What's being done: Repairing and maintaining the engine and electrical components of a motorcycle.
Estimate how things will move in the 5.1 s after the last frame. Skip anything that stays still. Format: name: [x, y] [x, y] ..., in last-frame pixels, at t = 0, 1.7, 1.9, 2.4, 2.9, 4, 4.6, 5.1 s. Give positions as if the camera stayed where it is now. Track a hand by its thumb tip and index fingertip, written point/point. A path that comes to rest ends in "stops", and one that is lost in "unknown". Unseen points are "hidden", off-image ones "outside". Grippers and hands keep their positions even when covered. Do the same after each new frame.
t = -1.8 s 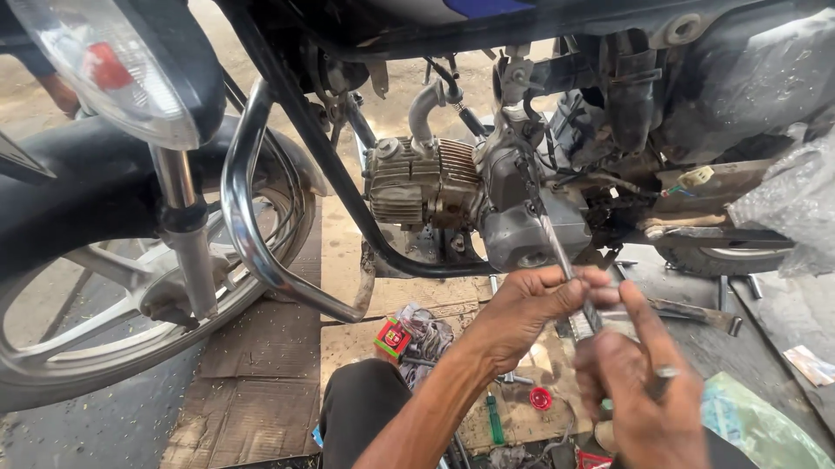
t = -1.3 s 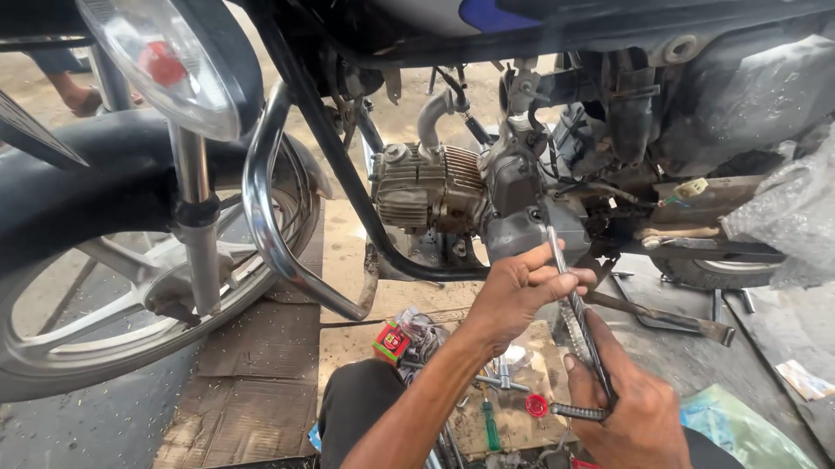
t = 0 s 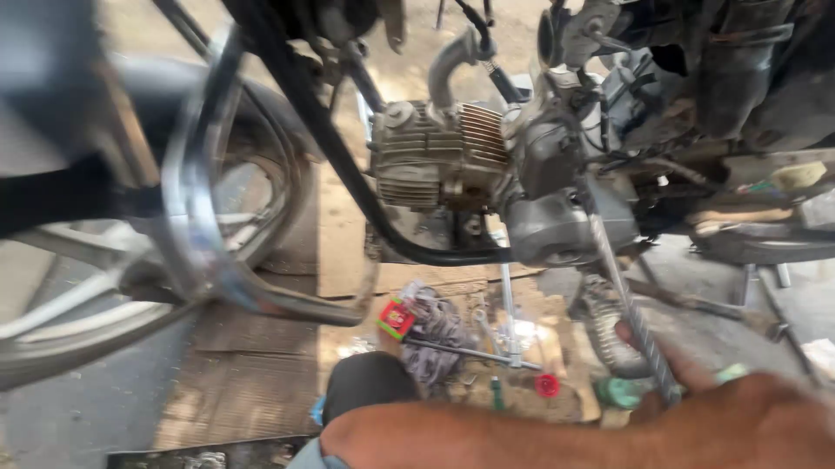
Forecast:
T-handle socket wrench made of ribbed steel rod: [629, 302] [528, 336] [537, 311] [514, 382] [501, 388] [493, 387] [508, 360] [672, 387]
right hand: [662, 400]/[645, 345] [556, 424]/[555, 371] [555, 439]/[563, 379] [512, 468]/[524, 401] outside/[506, 423] outside/[525, 419] unknown

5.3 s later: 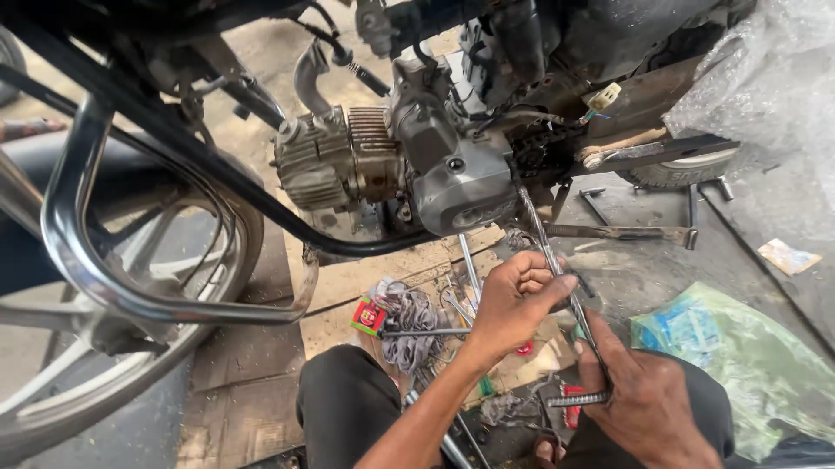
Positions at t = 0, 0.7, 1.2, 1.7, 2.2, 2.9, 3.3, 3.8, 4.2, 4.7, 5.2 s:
T-handle socket wrench made of ribbed steel rod: [565, 287] [577, 258] [553, 272] [578, 264] hidden hidden hidden hidden hidden hidden hidden
left hand: [572, 285]/[567, 268] [648, 367]/[650, 344] unknown
right hand: [581, 352]/[593, 311] [608, 359]/[592, 290] [610, 352]/[594, 315] [547, 425]/[545, 392] [403, 417]/[402, 396] [556, 123]/[553, 123] [550, 129]/[550, 122] [554, 127]/[549, 127] [555, 127]/[548, 127] [553, 128]/[547, 128] [547, 134]/[540, 131]

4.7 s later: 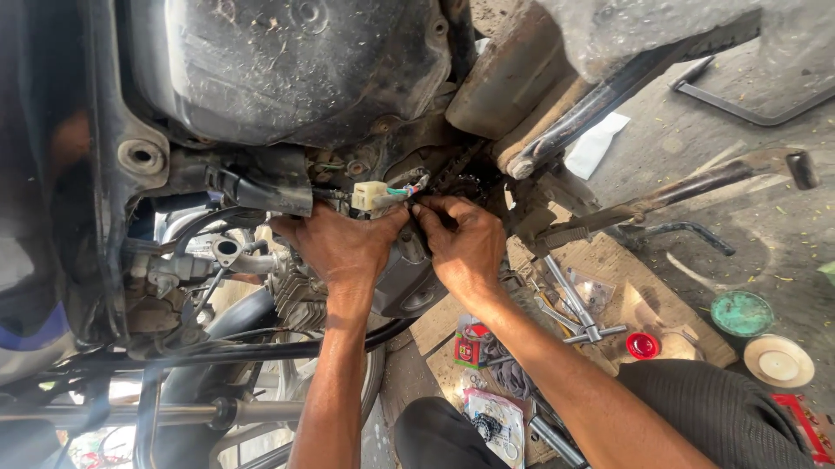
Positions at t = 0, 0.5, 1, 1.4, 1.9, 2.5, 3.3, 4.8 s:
left hand: [404, 210]/[323, 188] [407, 209]/[321, 187] [406, 211]/[330, 189] [407, 211]/[328, 192] [406, 215]/[330, 190] [409, 214]/[325, 186] [404, 213]/[319, 185] [392, 211]/[305, 177]

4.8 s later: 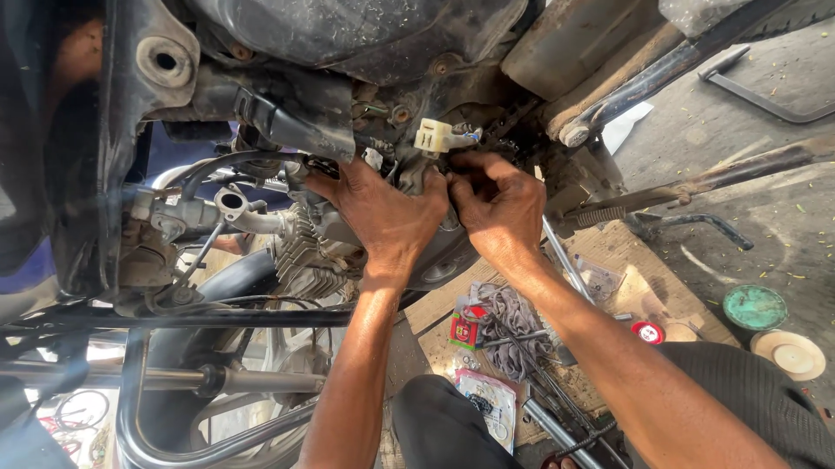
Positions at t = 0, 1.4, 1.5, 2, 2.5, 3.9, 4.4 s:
left hand: [429, 173]/[338, 124] [438, 174]/[366, 133] [439, 174]/[367, 135] [439, 172]/[368, 139] [438, 175]/[364, 141] [438, 178]/[368, 149] [434, 187]/[369, 163]
right hand: [452, 175]/[457, 162] [462, 167]/[467, 157] [463, 166]/[467, 157] [463, 164]/[467, 156] [462, 161]/[465, 156] [449, 171]/[462, 160] [453, 174]/[454, 160]

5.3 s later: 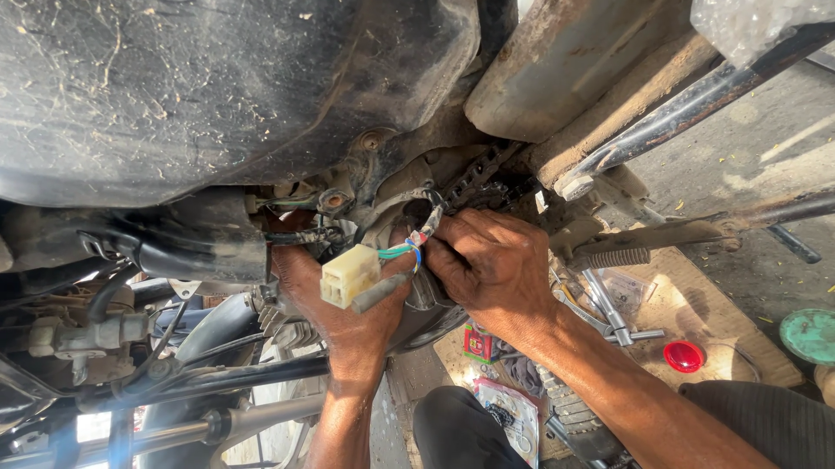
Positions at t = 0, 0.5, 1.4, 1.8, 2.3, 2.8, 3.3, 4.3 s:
right hand: [426, 241]/[427, 227] [426, 239]/[429, 225] [432, 241]/[434, 229] [432, 237]/[443, 236] [440, 241]/[442, 233] [439, 252]/[435, 230] [435, 257]/[433, 241] [433, 246]/[435, 242]

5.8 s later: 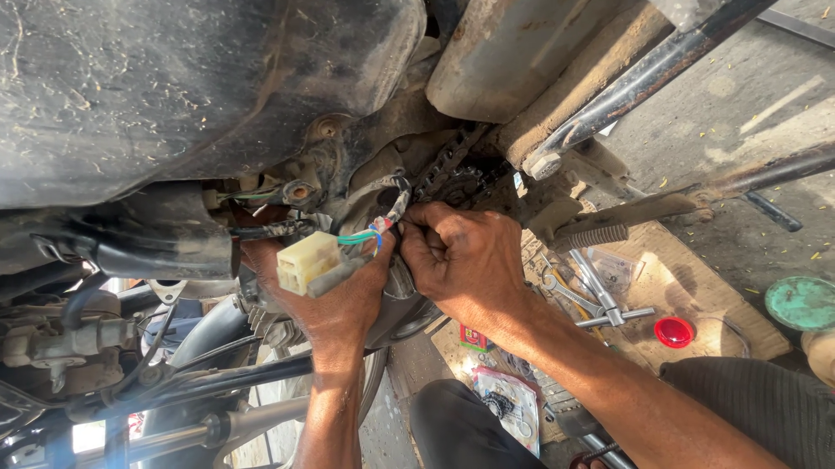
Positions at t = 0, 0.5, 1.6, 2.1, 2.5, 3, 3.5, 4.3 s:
left hand: [391, 230]/[295, 212] [386, 236]/[303, 228] [386, 233]/[307, 227] [387, 232]/[297, 220] [389, 231]/[302, 224] [389, 227]/[309, 224] [388, 230]/[306, 220] [391, 228]/[306, 216]

